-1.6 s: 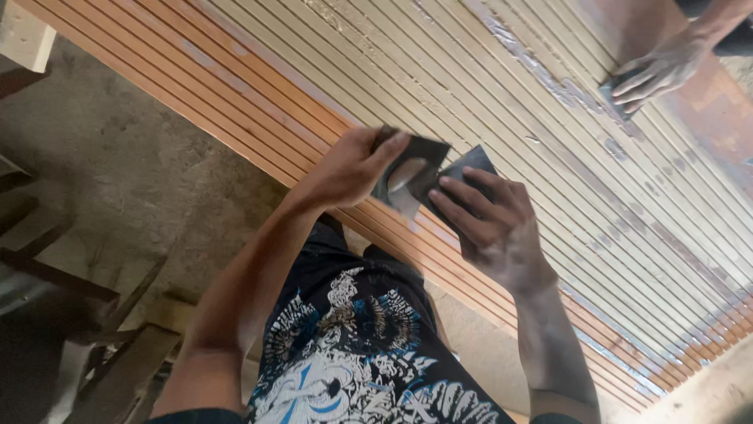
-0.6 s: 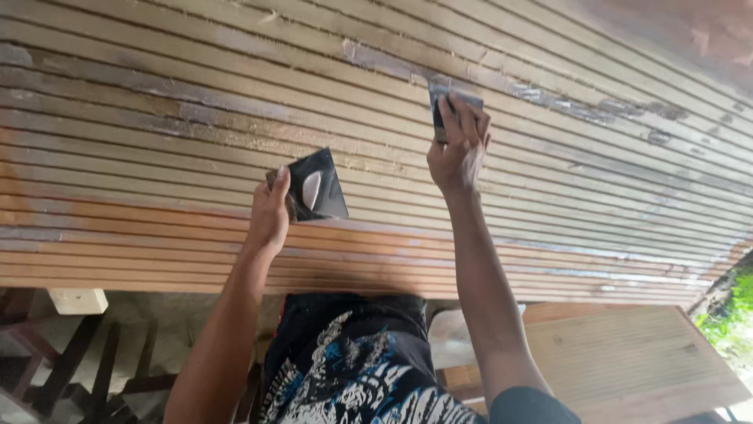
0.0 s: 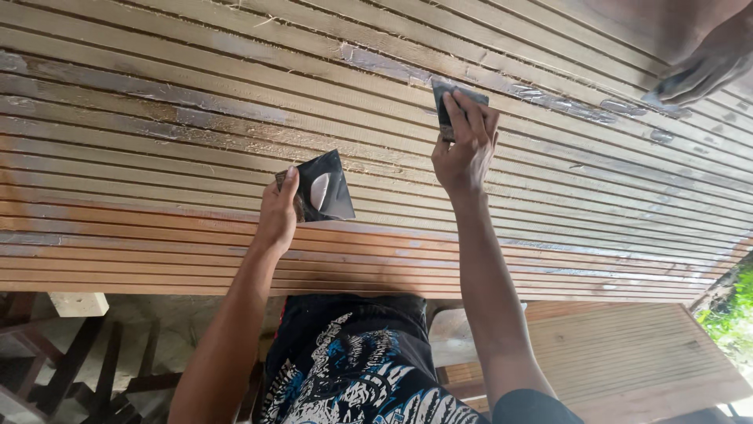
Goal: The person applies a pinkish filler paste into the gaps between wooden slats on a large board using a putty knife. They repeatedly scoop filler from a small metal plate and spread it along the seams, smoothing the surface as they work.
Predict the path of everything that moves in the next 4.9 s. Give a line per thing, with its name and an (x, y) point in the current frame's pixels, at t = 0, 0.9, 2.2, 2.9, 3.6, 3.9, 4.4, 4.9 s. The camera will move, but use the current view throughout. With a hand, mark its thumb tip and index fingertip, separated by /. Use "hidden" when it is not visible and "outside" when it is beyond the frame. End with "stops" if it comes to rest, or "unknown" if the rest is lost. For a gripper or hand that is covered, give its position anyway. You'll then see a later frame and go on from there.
metal plate with a blob of pink filler: (320, 190) (336, 168) (289, 182) (290, 185) (290, 196) (303, 222) (328, 350) (253, 362)
dark flat putty knife: (458, 107) (401, 152) (408, 92) (369, 81) (373, 95) (405, 214) (390, 352) (297, 367)
left hand: (291, 168)/(308, 187) (314, 144)/(329, 169) (255, 169)/(281, 184) (258, 168)/(284, 184) (254, 187)/(281, 193) (260, 218)/(288, 207) (287, 361)/(308, 344) (215, 361)/(245, 350)
right hand: (452, 131)/(447, 91) (407, 176)/(386, 159) (405, 124)/(395, 85) (362, 111)/(353, 69) (369, 131)/(358, 90) (405, 229)/(404, 208) (402, 364)/(377, 370) (320, 371)/(285, 384)

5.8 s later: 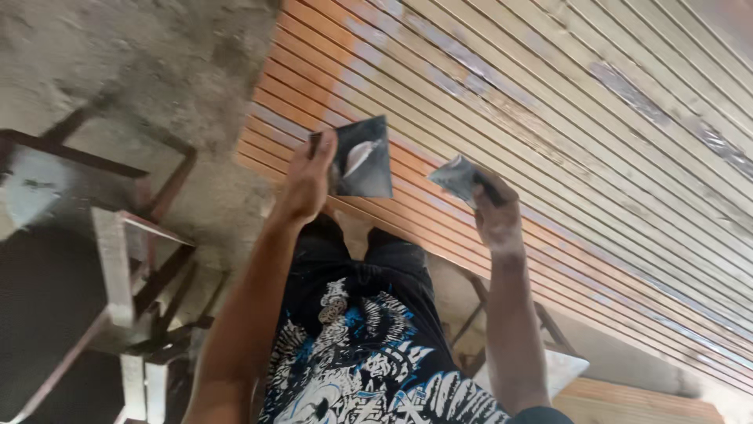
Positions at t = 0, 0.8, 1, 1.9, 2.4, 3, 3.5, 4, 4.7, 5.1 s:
metal plate with a blob of pink filler: (359, 159) outside outside outside outside outside outside outside outside outside
dark flat putty knife: (458, 180) (270, 110) (326, 127) (469, 82) (482, 78) (501, 69) (507, 64) (502, 70) (489, 89) (486, 86)
left hand: (329, 128)/(342, 153) outside outside outside outside outside outside outside outside outside
right hand: (475, 187)/(471, 167) (277, 121)/(287, 98) (327, 134)/(347, 122) (477, 95)/(485, 100) (488, 91)/(491, 94) (493, 58)/(502, 79) (496, 54)/(509, 76) (502, 67)/(509, 78) (484, 97)/(487, 90) (485, 96)/(487, 90)

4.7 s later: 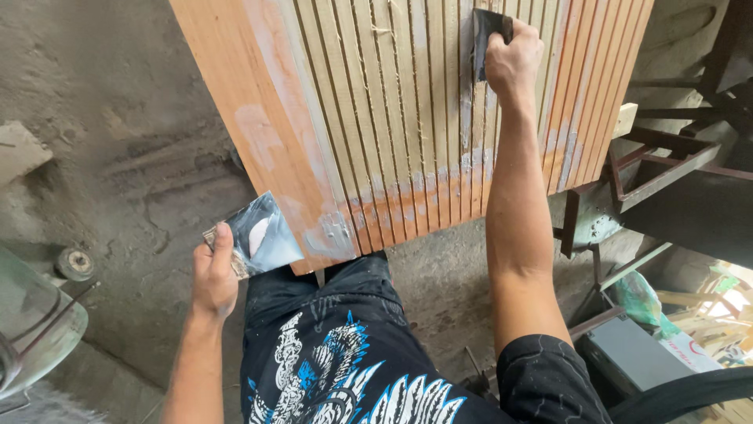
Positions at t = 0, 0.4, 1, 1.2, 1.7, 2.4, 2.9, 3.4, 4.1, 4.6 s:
metal plate with a blob of pink filler: (259, 238) (266, 241) (267, 237) (270, 242) (268, 241) (280, 245) (293, 247) (306, 247) (332, 223) (315, 286)
dark flat putty knife: (487, 38) (484, 43) (483, 45) (483, 51) (483, 60) (481, 38) (481, 65) (479, 90) (485, 148) (365, 298)
left hand: (220, 229)/(251, 237) (230, 233)/(260, 243) (233, 230)/(263, 239) (233, 234)/(263, 240) (233, 233)/(263, 243) (245, 236)/(273, 244) (260, 237)/(288, 242) (275, 236)/(299, 244) (304, 207)/(316, 221) (334, 256)/(332, 254)
right hand: (499, 37)/(487, 38) (497, 37)/(485, 38) (493, 41)/(482, 40) (492, 46)/(480, 44) (494, 57)/(484, 60) (493, 24)/(491, 23) (486, 60)/(478, 69) (481, 93)/(475, 95) (489, 150)/(483, 139) (354, 321)/(337, 306)

